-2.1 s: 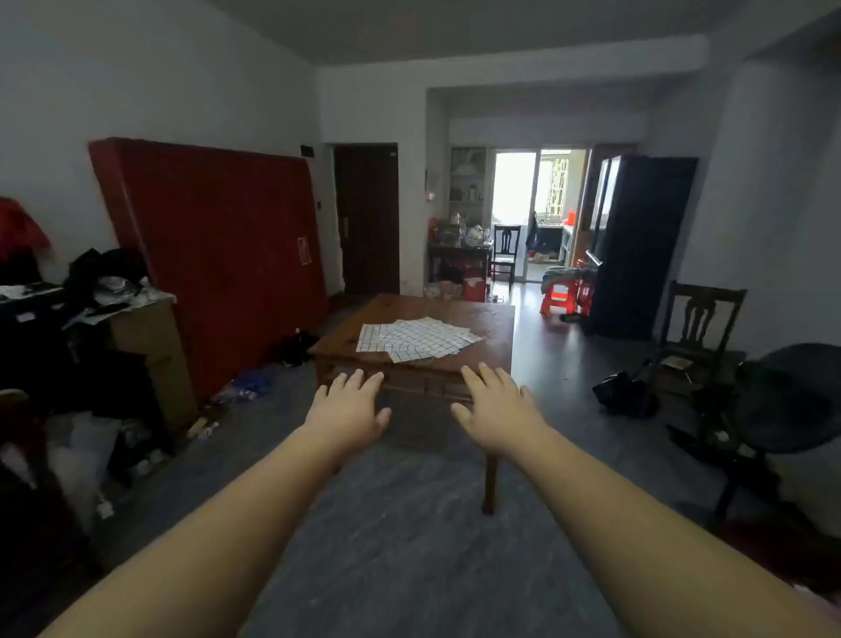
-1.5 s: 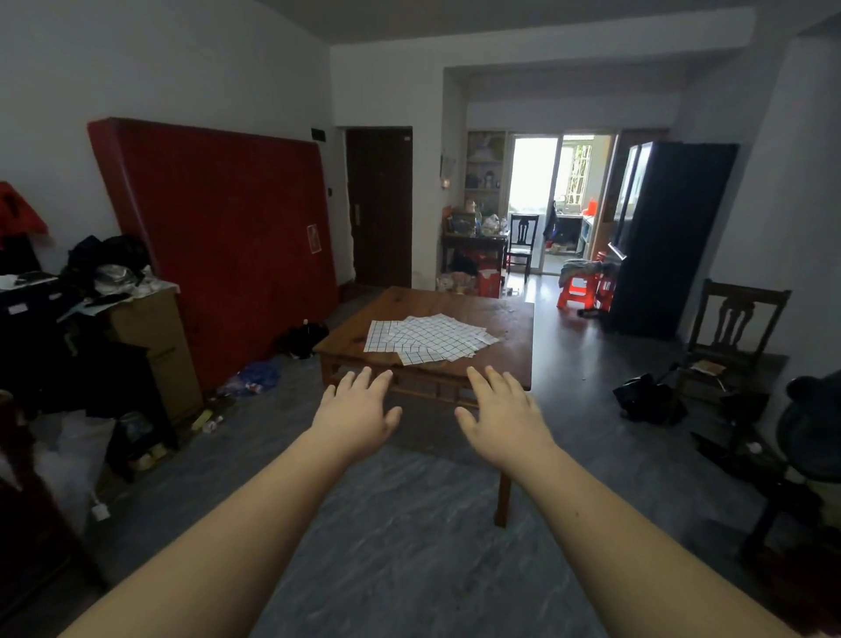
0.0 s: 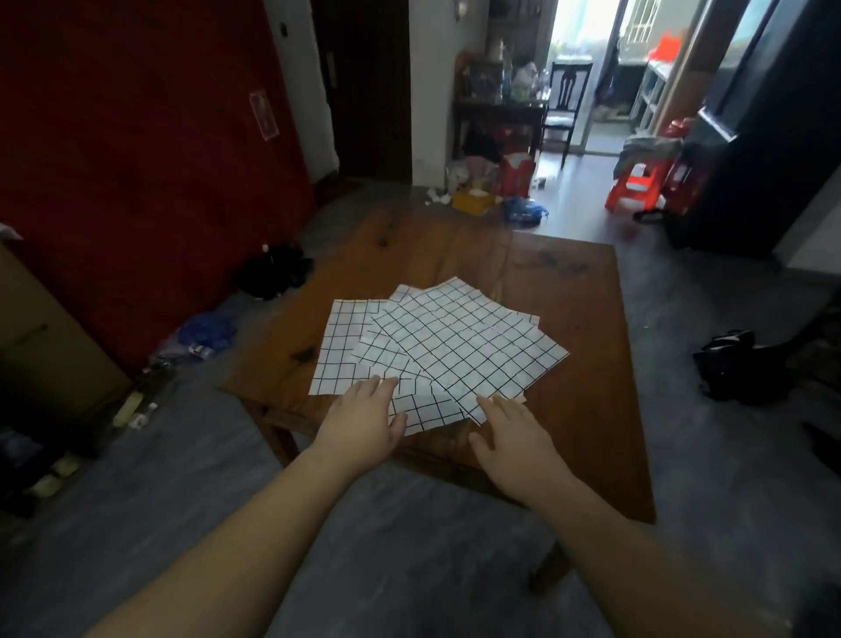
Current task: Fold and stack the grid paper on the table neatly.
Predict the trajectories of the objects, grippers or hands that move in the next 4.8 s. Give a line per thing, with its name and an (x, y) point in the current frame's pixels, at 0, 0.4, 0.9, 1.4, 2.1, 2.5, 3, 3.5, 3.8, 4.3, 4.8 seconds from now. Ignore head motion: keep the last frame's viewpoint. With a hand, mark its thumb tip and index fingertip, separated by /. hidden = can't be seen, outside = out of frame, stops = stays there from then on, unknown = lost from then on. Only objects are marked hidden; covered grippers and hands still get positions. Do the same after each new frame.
white grid paper sheet: (465, 342) (465, 342) (460, 333) (458, 348) (437, 351) (438, 359) (432, 377) (434, 352) (438, 351) (445, 365) (439, 357)
left hand: (405, 408)/(394, 371) (402, 377)/(401, 354) (416, 362)/(426, 345) (398, 363)/(407, 352) (378, 385)/(391, 368) (369, 433)/(380, 394) (355, 419)/(359, 426) (374, 336)/(382, 337) (401, 294)/(408, 295) (407, 315)/(413, 303) (414, 379)/(421, 355)
right hand: (470, 428)/(480, 389) (452, 401)/(462, 376) (445, 385)/(459, 369) (417, 393)/(427, 375) (412, 402)/(417, 382) (453, 449)/(465, 424) (469, 475)/(460, 461) (487, 364)/(482, 362) (487, 320)/(483, 326) (493, 333)/(505, 324) (429, 386)/(437, 370)

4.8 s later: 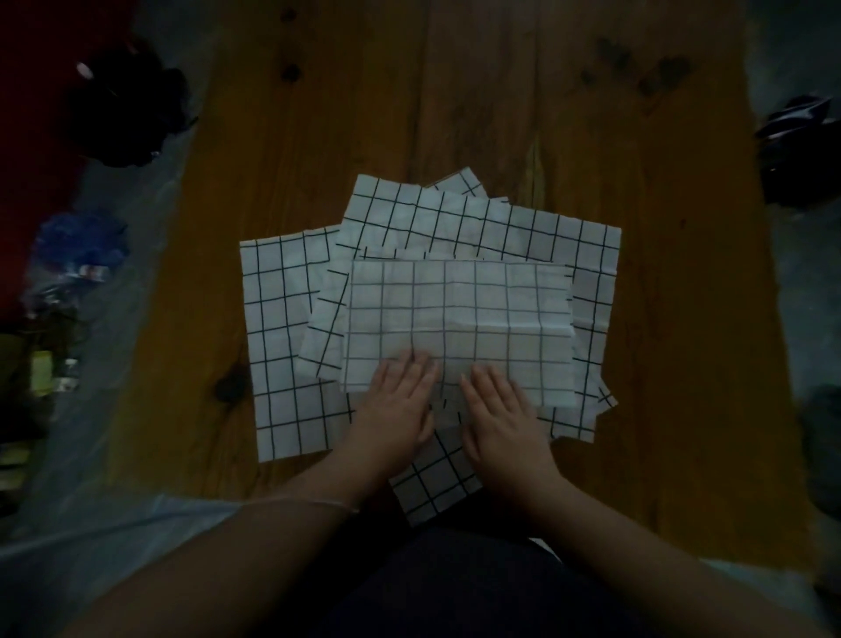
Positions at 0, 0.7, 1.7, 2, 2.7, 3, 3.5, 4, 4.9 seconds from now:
white grid paper sheet: (459, 330) (482, 333) stops
left hand: (433, 406)/(434, 354) (376, 400)/(364, 365) (363, 386)/(360, 388) (350, 373)/(338, 385) (416, 434)/(407, 386) (443, 437)/(430, 382) (418, 440)/(410, 393) (475, 368)/(472, 320) (473, 379)/(470, 323)
right hand: (463, 421)/(467, 376) (517, 434)/(515, 387) (517, 434)/(509, 390) (516, 433)/(511, 389) (530, 449)/(539, 400) (516, 447)/(525, 396) (540, 440)/(548, 390) (477, 365)/(486, 321) (571, 337)/(594, 317)

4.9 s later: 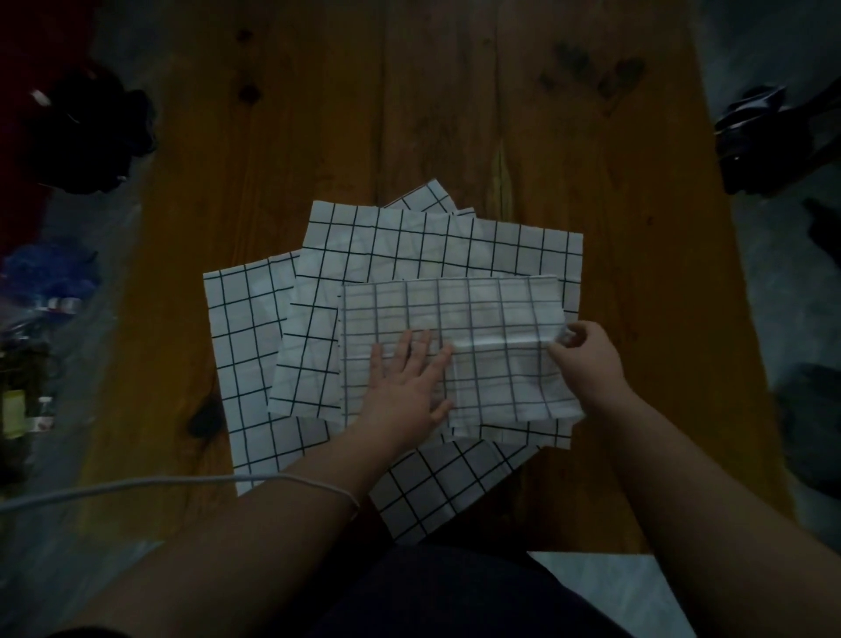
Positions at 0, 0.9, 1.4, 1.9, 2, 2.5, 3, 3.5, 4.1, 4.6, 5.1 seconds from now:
white grid paper sheet: (455, 351) (461, 362) (400, 361) (400, 364) (401, 368) (413, 361) (455, 352) stops
left hand: (455, 394)/(447, 338) (454, 396)/(446, 338) (378, 392)/(367, 341) (368, 422)/(375, 375) (384, 428)/(389, 380) (384, 411)/(384, 366) (446, 434)/(446, 379) (462, 442)/(450, 389) (450, 449)/(432, 394) (424, 451)/(407, 397) (402, 378)/(376, 353)
right hand: (549, 344)/(571, 322) (553, 333)/(546, 332) (441, 355)/(422, 346) (429, 383)/(429, 346) (446, 360)/(455, 329) (454, 320)/(459, 326) (497, 396)/(485, 410) (457, 443)/(457, 393) (490, 445)/(499, 394) (512, 448)/(520, 394) (477, 349)/(473, 322)

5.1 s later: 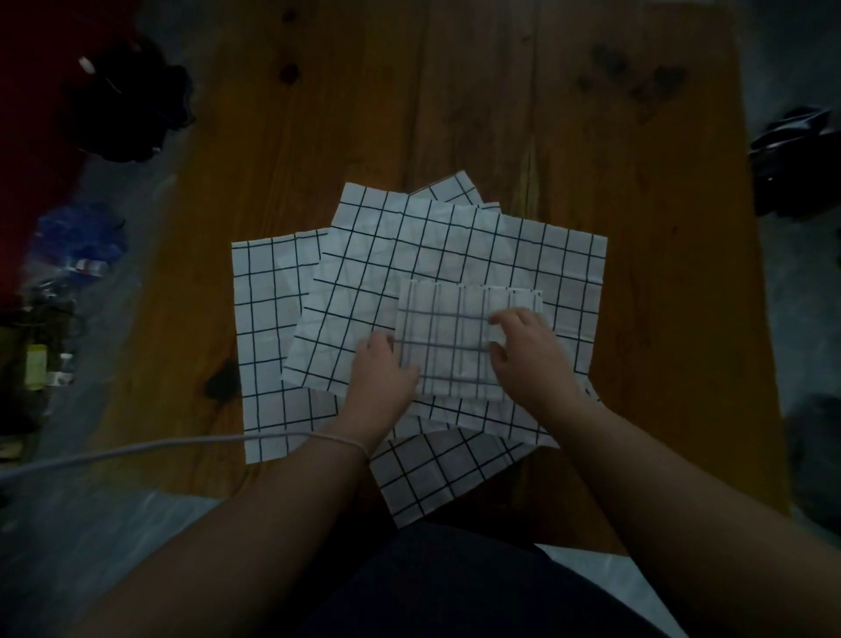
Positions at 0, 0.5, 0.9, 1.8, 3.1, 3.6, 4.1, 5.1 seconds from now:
white grid paper sheet: (467, 343) (470, 341) (461, 340) (483, 389) (474, 397) (478, 399) (467, 406) (463, 397)
left hand: (414, 362)/(391, 336) (411, 351)/(398, 337) (401, 335)/(399, 338) (455, 326)/(446, 293) (426, 379)/(427, 371) (417, 393)/(423, 389) (408, 380)/(431, 371) (433, 401)/(419, 349)
right hand: (491, 341)/(489, 315) (487, 332)/(489, 294) (472, 315)/(482, 267) (527, 369)/(530, 361) (520, 392)/(518, 379) (528, 394)/(521, 382) (537, 389)/(519, 376) (503, 401)/(521, 358)

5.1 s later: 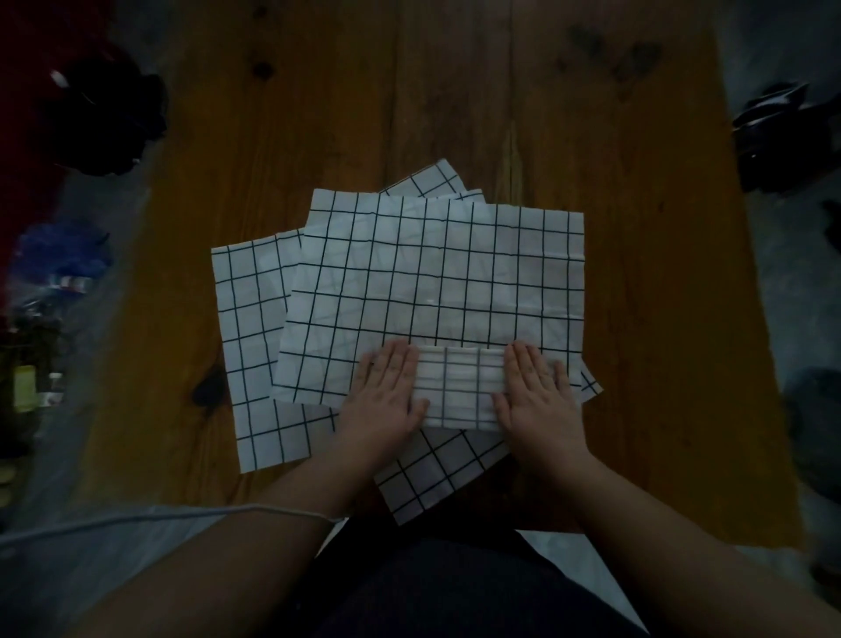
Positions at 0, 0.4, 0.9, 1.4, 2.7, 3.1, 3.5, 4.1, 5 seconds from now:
white grid paper sheet: (457, 387) (457, 384) (455, 387) (454, 391) (480, 396) (493, 403) (503, 424) (512, 445) (526, 454)
left hand: (426, 392)/(409, 341) (458, 392)/(447, 345) (432, 397)/(418, 346) (455, 366)/(459, 343) (458, 363)/(459, 365) (470, 381)/(474, 381) (475, 382)/(478, 383) (525, 385)/(517, 377) (529, 377)/(528, 382)
right hand: (498, 388)/(513, 343) (460, 389)/(470, 344) (480, 374)/(483, 336) (470, 354)/(467, 352) (513, 383)/(508, 373) (505, 379)/(500, 387) (518, 368)/(504, 374) (515, 388)/(505, 407) (521, 386)/(516, 414)

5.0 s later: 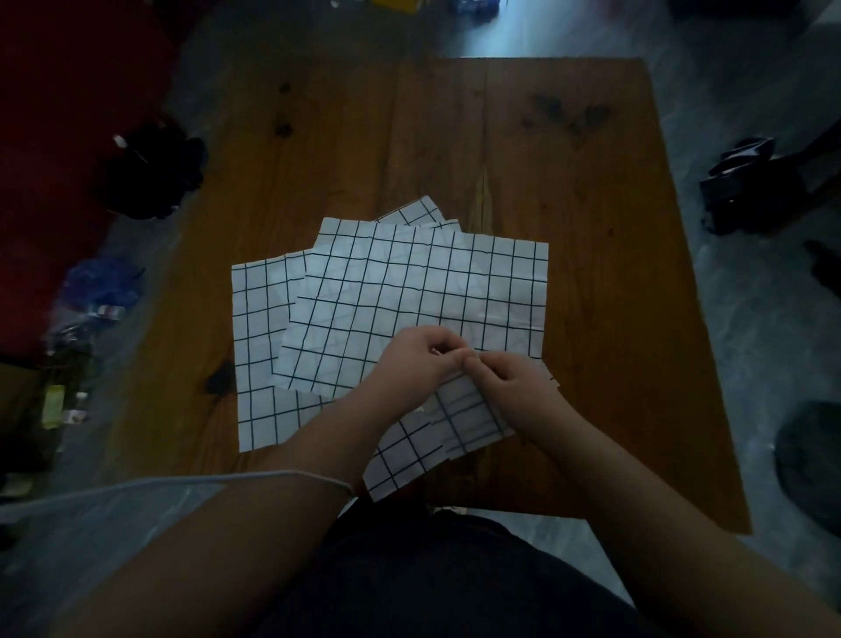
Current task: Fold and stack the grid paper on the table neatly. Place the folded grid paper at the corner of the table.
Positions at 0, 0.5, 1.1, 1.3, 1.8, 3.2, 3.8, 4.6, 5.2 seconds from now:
white grid paper sheet: (467, 412) (420, 373) (257, 387) (127, 449) outside outside outside outside outside
left hand: (470, 350)/(470, 355) (416, 314)/(417, 319) (214, 385)/(245, 380) (99, 478)/(123, 468) outside outside outside outside outside
right hand: (461, 355)/(459, 379) (451, 376)/(438, 386) (276, 361)/(261, 363) (141, 422)/(119, 426) outside outside outside outside outside

